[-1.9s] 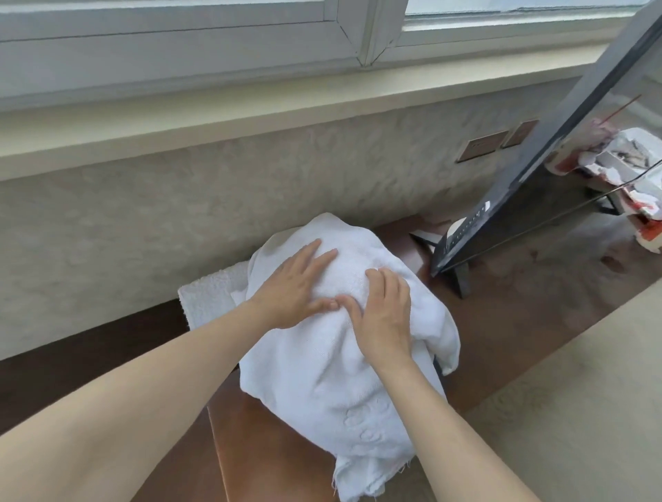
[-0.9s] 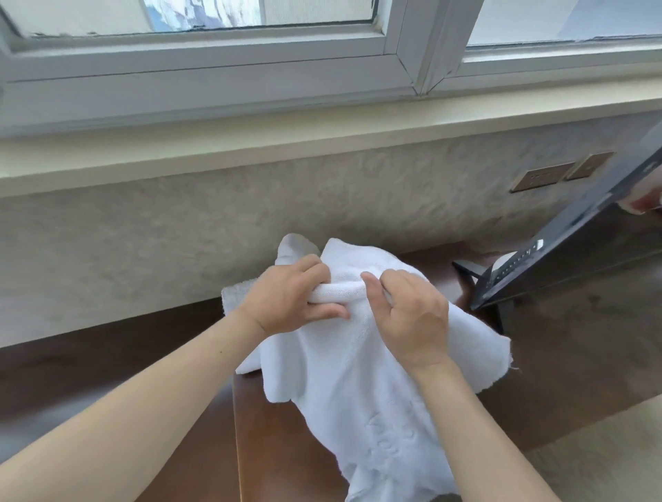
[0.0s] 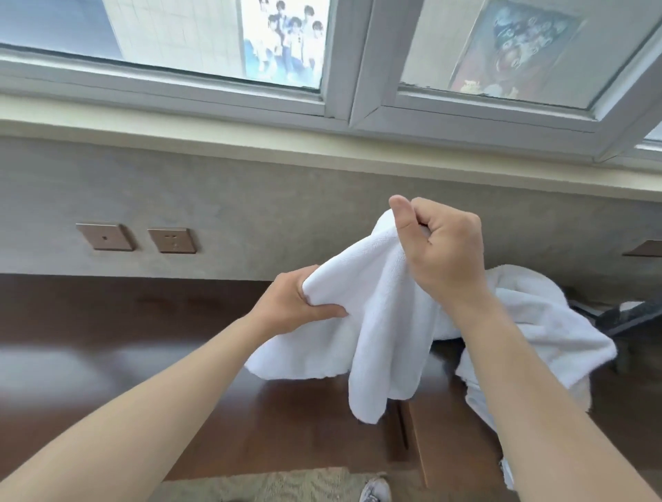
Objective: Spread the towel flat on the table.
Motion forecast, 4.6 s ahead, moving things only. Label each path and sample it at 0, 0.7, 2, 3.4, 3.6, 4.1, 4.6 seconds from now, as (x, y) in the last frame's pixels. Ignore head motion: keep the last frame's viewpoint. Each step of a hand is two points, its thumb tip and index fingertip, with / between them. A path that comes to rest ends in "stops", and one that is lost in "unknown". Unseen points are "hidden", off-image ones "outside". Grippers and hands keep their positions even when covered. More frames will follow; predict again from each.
white towel with embossed lettering: (362, 311) (190, 321) (133, 358) (186, 385) (185, 383) (186, 393) (176, 391)
left hand: (346, 312)/(337, 286) (125, 320)/(118, 291) (110, 320)/(135, 311) (248, 301)/(237, 299) (246, 282)/(237, 280) (228, 308)/(234, 292) (179, 314)/(178, 326)
right hand: (397, 198)/(434, 237) (224, 244)/(256, 264) (188, 347)/(202, 340) (248, 393)/(256, 389) (242, 401)/(258, 388) (271, 424)/(296, 439) (232, 411)/(242, 419)

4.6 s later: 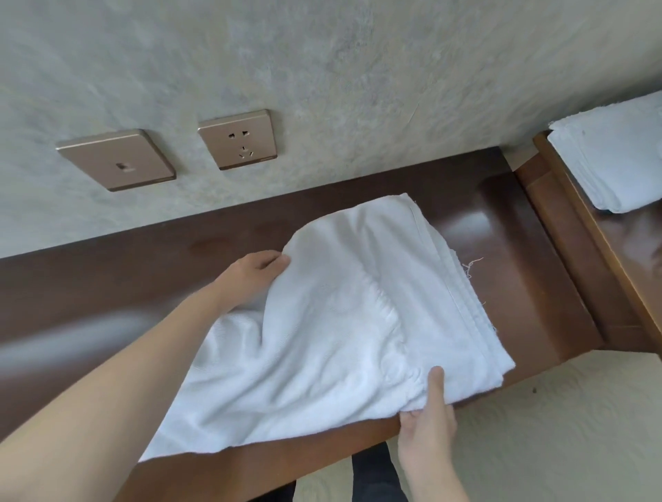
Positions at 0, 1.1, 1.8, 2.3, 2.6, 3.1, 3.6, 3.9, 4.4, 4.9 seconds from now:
white towel with embossed lettering: (305, 342) (306, 361) (272, 350) (247, 362) (246, 360) (234, 360) (220, 372) (213, 374) (217, 371) (211, 373)
left hand: (288, 258)/(289, 272) (312, 308)/(301, 300) (193, 297)/(204, 273) (121, 327)/(148, 303) (98, 352)/(111, 314) (91, 323)/(92, 294) (54, 292)/(59, 282) (39, 293)/(66, 299) (85, 331)/(90, 287) (59, 298)/(42, 302)
right hand: (433, 362)/(431, 361) (314, 398)/(325, 376) (240, 436)/(248, 424) (170, 476)/(157, 456) (105, 493)/(121, 464) outside/(104, 490) outside outside outside outside

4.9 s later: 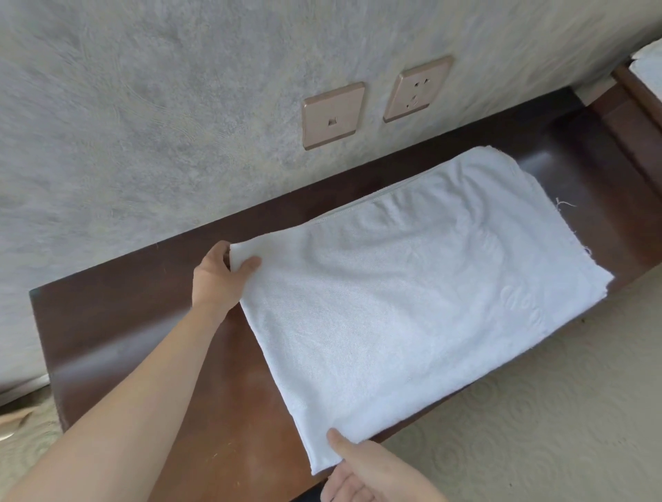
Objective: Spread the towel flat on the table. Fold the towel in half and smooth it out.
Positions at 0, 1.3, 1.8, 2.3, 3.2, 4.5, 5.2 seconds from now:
white towel with embossed lettering: (414, 295) (423, 283) (419, 284) (420, 293) (427, 306) (426, 298) (419, 292)
left hand: (255, 257)/(240, 263) (365, 255)/(342, 226) (311, 259)/(275, 236) (368, 326)/(337, 295) (374, 372)/(345, 339) (386, 371)/(347, 339) (482, 280)/(468, 251)
right hand: (325, 427)/(323, 496) (371, 233)/(359, 207) (370, 235)/(361, 207) (370, 236)/(360, 207) (374, 349)/(365, 310) (449, 322)/(438, 286) (498, 283)/(493, 252)

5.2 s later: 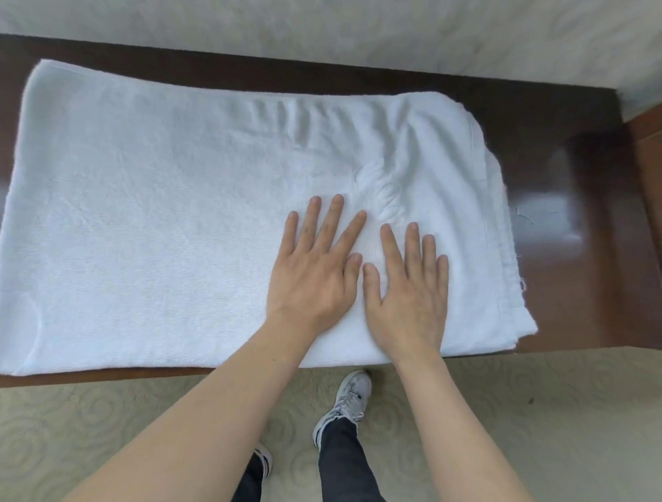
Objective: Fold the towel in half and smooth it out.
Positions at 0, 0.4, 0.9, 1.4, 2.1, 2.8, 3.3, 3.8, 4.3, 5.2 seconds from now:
white towel with embossed lettering: (264, 228) (256, 227) (262, 223) (272, 213) (274, 210) (283, 213) (278, 207) (282, 205) (280, 210) (283, 212)
left hand: (354, 250)/(355, 207) (356, 252)/(353, 206) (379, 169)/(368, 123) (398, 143)/(380, 94) (393, 146)/(376, 102) (391, 147)/(376, 102) (391, 147)/(376, 103) (390, 148)/(375, 105) (388, 149)/(375, 107) (388, 152)/(377, 113)
right hand: (375, 264)/(393, 226) (431, 239)/(468, 209) (419, 195)/(445, 161) (449, 128)/(463, 103) (470, 93)/(460, 135) (457, 119)/(472, 100) (487, 119)/(489, 87) (451, 144)/(464, 128) (470, 119)/(478, 111) (425, 127)/(437, 94)

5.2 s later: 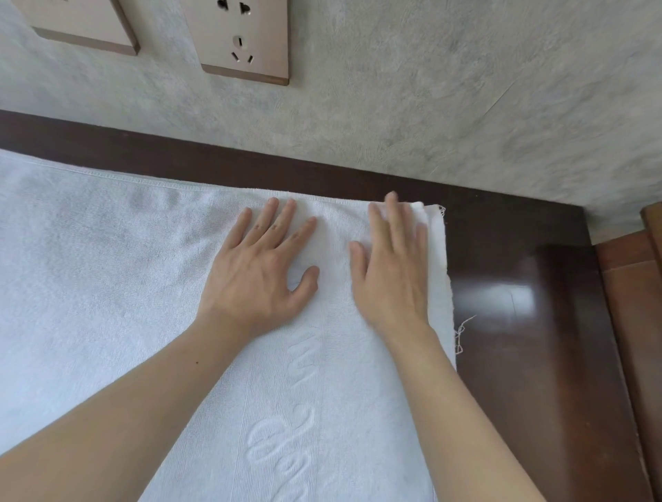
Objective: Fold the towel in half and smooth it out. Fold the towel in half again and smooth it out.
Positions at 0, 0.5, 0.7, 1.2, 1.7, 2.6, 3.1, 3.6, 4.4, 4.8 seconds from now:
white towel with embossed lettering: (165, 331) (170, 330) (177, 329) (182, 345) (215, 362) (210, 343) (235, 332) (258, 328) (268, 332) (261, 335)
left hand: (312, 265)/(308, 217) (314, 264)/(312, 214) (314, 263)/(312, 212) (327, 284)/(327, 228) (382, 399)/(391, 334) (428, 412)/(441, 391) (463, 426)/(436, 384) (482, 328)/(440, 300) (446, 297)/(450, 274) (435, 275)/(441, 257)
right hand: (361, 239)/(378, 203) (389, 236)/(420, 206) (399, 238)/(439, 206) (381, 278)/(417, 240) (402, 390)/(436, 353) (430, 462)/(436, 474) (450, 494)/outside (444, 488)/(461, 495) (459, 486)/outside (455, 483)/(457, 490)

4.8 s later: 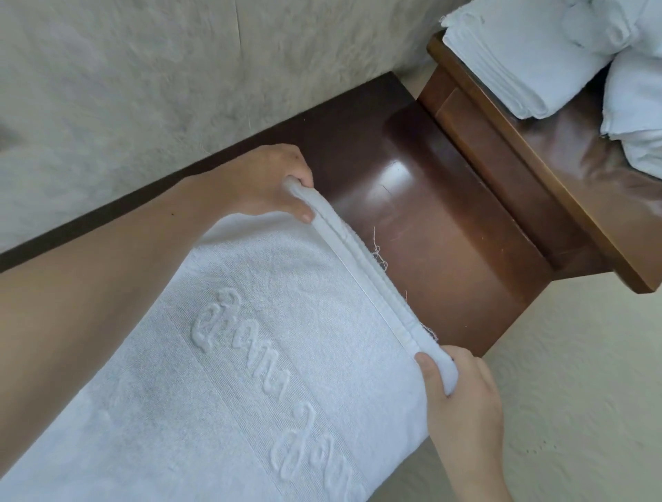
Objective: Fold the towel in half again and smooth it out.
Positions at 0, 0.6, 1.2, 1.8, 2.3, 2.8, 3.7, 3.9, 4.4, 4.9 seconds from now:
white towel with embossed lettering: (207, 383) (218, 407) (161, 498) outside outside outside outside outside outside outside
left hand: (313, 217)/(308, 198) (322, 219)/(297, 202) (255, 246)/(253, 228) (74, 324)/(73, 314) outside outside outside outside outside outside
right hand: (423, 354)/(428, 355) (428, 369)/(442, 358) (409, 400)/(406, 388) outside outside outside outside outside outside outside

